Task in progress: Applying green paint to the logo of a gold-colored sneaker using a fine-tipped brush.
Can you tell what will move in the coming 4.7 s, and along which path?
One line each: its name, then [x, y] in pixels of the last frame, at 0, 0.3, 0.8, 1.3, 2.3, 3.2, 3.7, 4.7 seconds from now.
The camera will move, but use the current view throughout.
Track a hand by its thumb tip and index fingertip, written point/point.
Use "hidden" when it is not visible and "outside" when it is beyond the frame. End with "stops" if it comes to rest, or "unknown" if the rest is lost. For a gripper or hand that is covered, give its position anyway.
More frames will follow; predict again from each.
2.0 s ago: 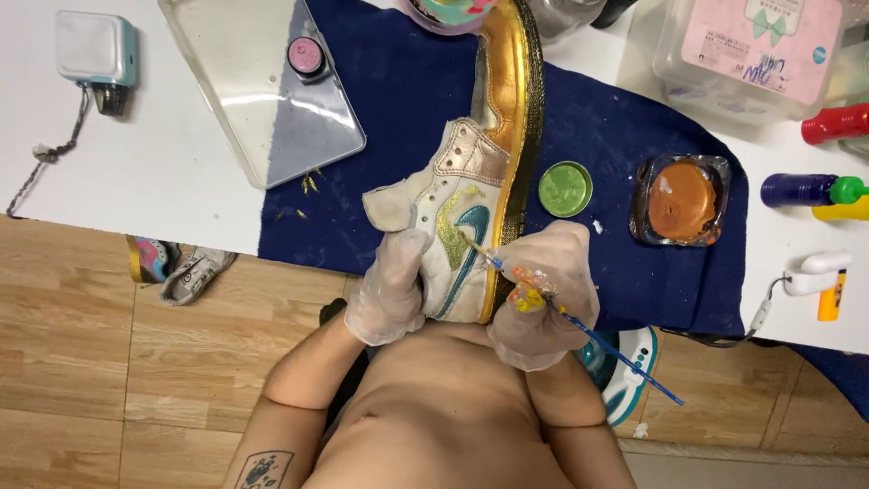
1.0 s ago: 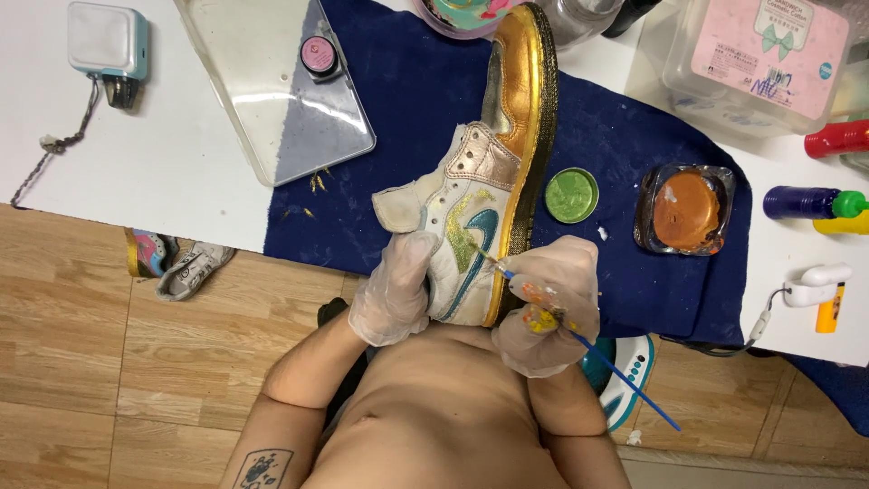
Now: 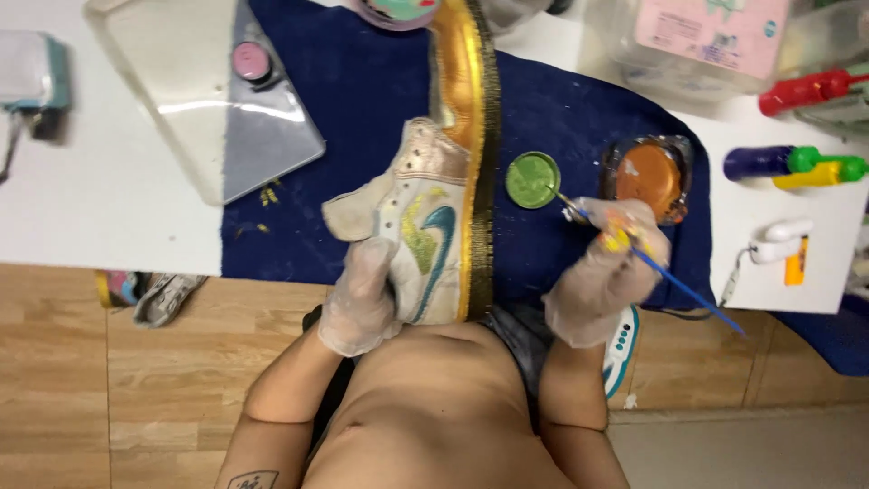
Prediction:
gold and white sneaker: [441, 179] [436, 180] [432, 179] [430, 178] [409, 174] [416, 170] [424, 178] [427, 176]
blue fine-tipped paintbrush: [649, 262] [594, 244] [596, 243] [592, 235] [582, 231] [597, 229] stops
left hand: [389, 233]/[418, 313] [392, 236]/[419, 307] [387, 232]/[418, 299] [380, 233]/[411, 307] [354, 236]/[373, 272] [374, 226]/[397, 204] [369, 236]/[400, 306] [366, 227]/[396, 254]
right hand: [598, 250]/[582, 230] [556, 215]/[555, 210] [558, 213]/[552, 208] [558, 214]/[555, 208] [549, 203]/[554, 207] [557, 202]/[554, 205] stops

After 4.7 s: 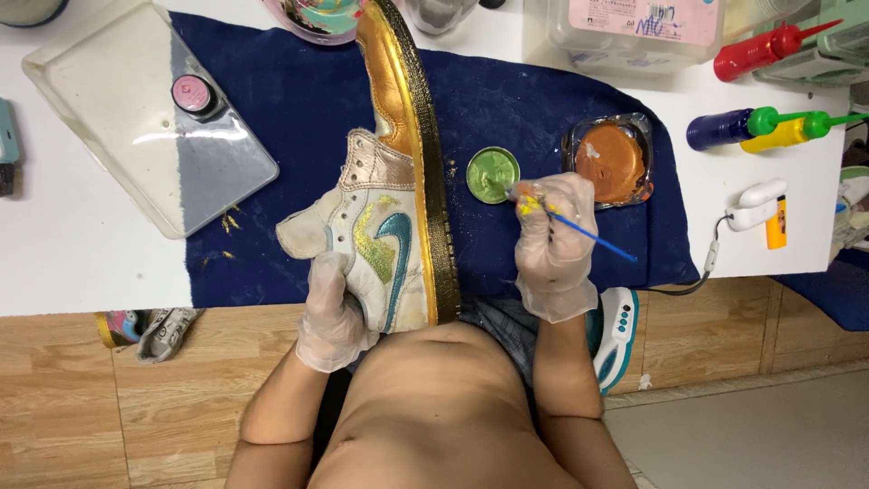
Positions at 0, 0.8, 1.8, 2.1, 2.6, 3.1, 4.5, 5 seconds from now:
gold and white sneaker: [390, 187] [380, 183] [380, 182] [388, 182] [400, 187] stops
blue fine-tipped paintbrush: [565, 221] [553, 218] [572, 221] [590, 226] [540, 338] [498, 322] [497, 331] [502, 334]
left hand: [335, 246]/[369, 268] [343, 244]/[359, 232] [328, 245]/[359, 247] [339, 261]/[376, 313] [360, 253]/[383, 324] [366, 261]/[389, 318] [362, 258]/[375, 294] [364, 264]/[388, 325]
right hand: [520, 199]/[515, 199] [512, 195]/[514, 195] [546, 201]/[534, 196] [563, 207]/[554, 206] [497, 307]/[480, 296] [446, 310]/[452, 279] [460, 291]/[447, 291] [458, 288]/[445, 292]

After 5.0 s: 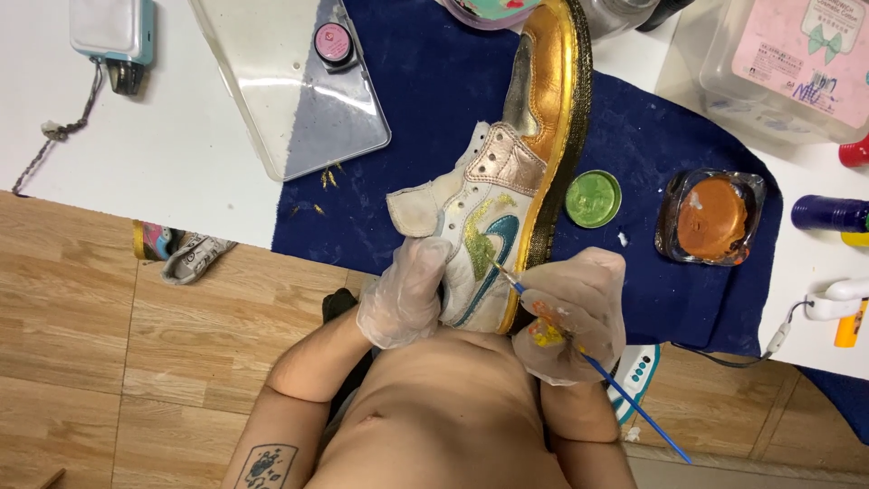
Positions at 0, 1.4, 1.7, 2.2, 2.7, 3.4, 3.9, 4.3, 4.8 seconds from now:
gold and white sneaker: [511, 185] [507, 183] [506, 184] [507, 184] [506, 184] [503, 178] [498, 183] [451, 181] [502, 186]
blue fine-tipped paintbrush: [587, 357] [591, 355] [586, 353] [587, 356] [606, 356] [588, 358] [584, 362] [583, 363] [595, 367]
left hand: [450, 249]/[452, 314] [437, 236]/[474, 243] [437, 237]/[461, 302] [440, 235]/[452, 307] [442, 237]/[459, 296] [466, 221]/[482, 212] [426, 225]/[460, 261] [393, 230]/[411, 260] [440, 235]/[441, 318]
right hand: [548, 299]/[535, 299] [552, 310]/[543, 299] [541, 329]/[529, 299] [525, 351]/[516, 299] [551, 334]/[536, 302] [526, 326]/[511, 294] [509, 336]/[520, 314] [527, 325]/[527, 311] [560, 314]/[532, 309]

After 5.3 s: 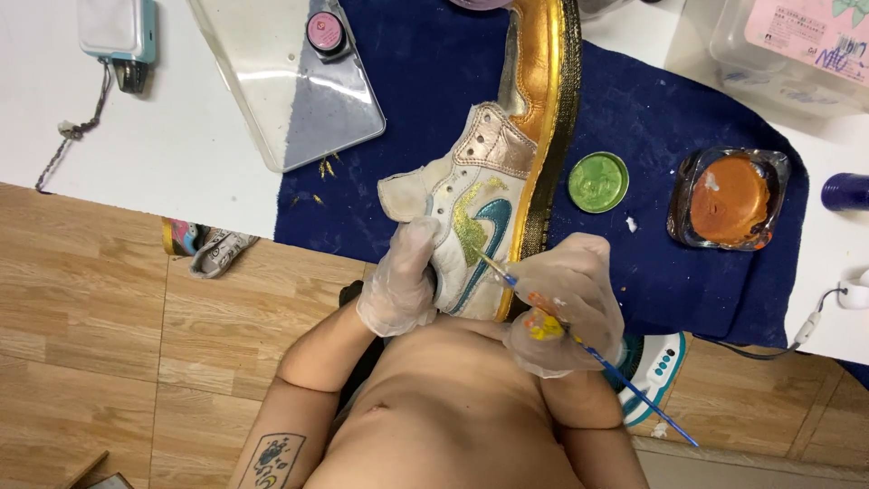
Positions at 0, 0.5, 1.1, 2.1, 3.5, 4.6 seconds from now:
gold and white sneaker: [501, 167] [485, 173] [467, 177] [454, 168] [450, 163] [499, 170]
blue fine-tipped paintbrush: [587, 348] [685, 338] [683, 271] [660, 256] [676, 259] [714, 230]
left hand: [448, 210]/[482, 246] [421, 238]/[443, 234] [387, 227]/[395, 242] [389, 221]/[393, 242] [381, 220]/[384, 238] [437, 221]/[441, 301]
right hand: [541, 313]/[525, 293] [655, 313]/[658, 304] [646, 214]/[650, 237] [626, 209]/[626, 221] [647, 219]/[639, 226] [708, 228]/[677, 231]

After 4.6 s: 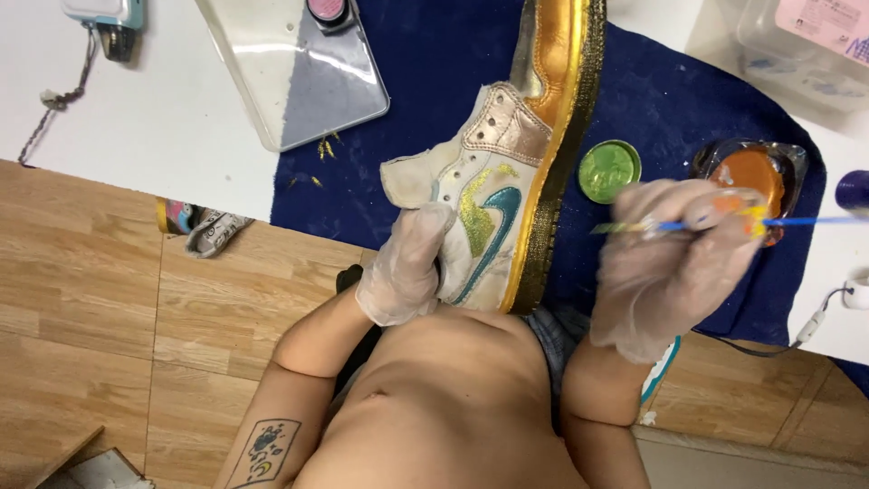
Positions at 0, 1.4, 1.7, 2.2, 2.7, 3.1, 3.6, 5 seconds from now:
gold and white sneaker: [513, 153] [478, 157] [480, 160] [512, 163] [515, 163] [516, 162] [515, 162] [508, 158]
blue fine-tipped paintbrush: [740, 223] [608, 247] [607, 247] [651, 252] [643, 260] [652, 255] stops
left hand: [447, 206]/[447, 288] [404, 217]/[409, 237] [419, 216]/[444, 206] [448, 212]/[450, 300] [446, 213]/[465, 276] [449, 212]/[493, 201] [450, 211]/[493, 205] [448, 203]/[479, 185]
right hand: [734, 221]/[699, 223] [556, 252]/[529, 242] [573, 246]/[534, 248] [583, 265]/[556, 253] [573, 265]/[553, 258] [587, 262]/[568, 251] [580, 259]/[571, 245] [583, 254]/[568, 241]

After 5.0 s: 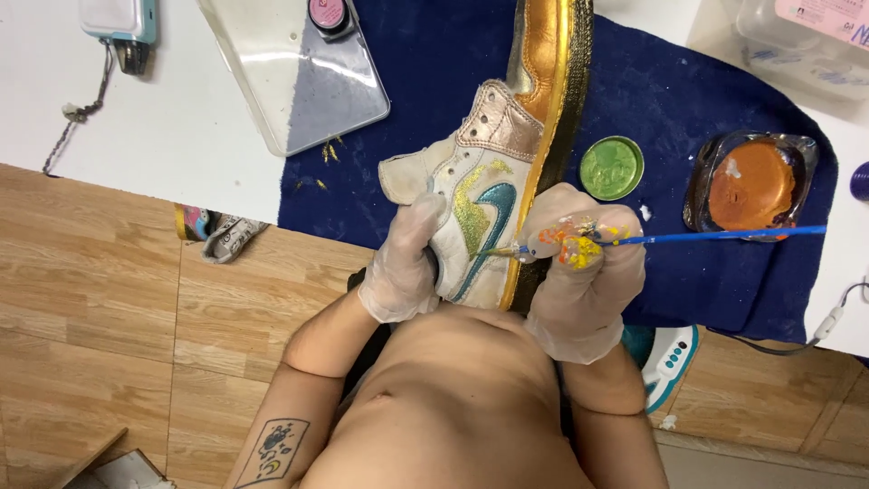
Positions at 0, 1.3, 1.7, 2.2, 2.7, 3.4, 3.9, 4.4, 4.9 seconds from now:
blue fine-tipped paintbrush: [649, 240] [634, 243] [641, 219] [618, 211] [638, 217] [645, 221] [647, 225] [654, 233] [635, 231]
left hand: [445, 198]/[477, 180] [439, 188]/[480, 172] [440, 189]/[480, 172] [451, 189]/[490, 172] [460, 188]/[495, 173] [471, 191]/[501, 176] [479, 191]/[505, 178] [489, 194]/[510, 181] [495, 194]/[508, 182]
right hand: [577, 244]/[563, 232] [566, 238]/[552, 233] [553, 217]/[554, 231] [528, 206]/[538, 233] [543, 207]/[544, 232] [554, 208]/[554, 239] [554, 213]/[556, 246] [559, 217]/[560, 242] [550, 220]/[548, 239]

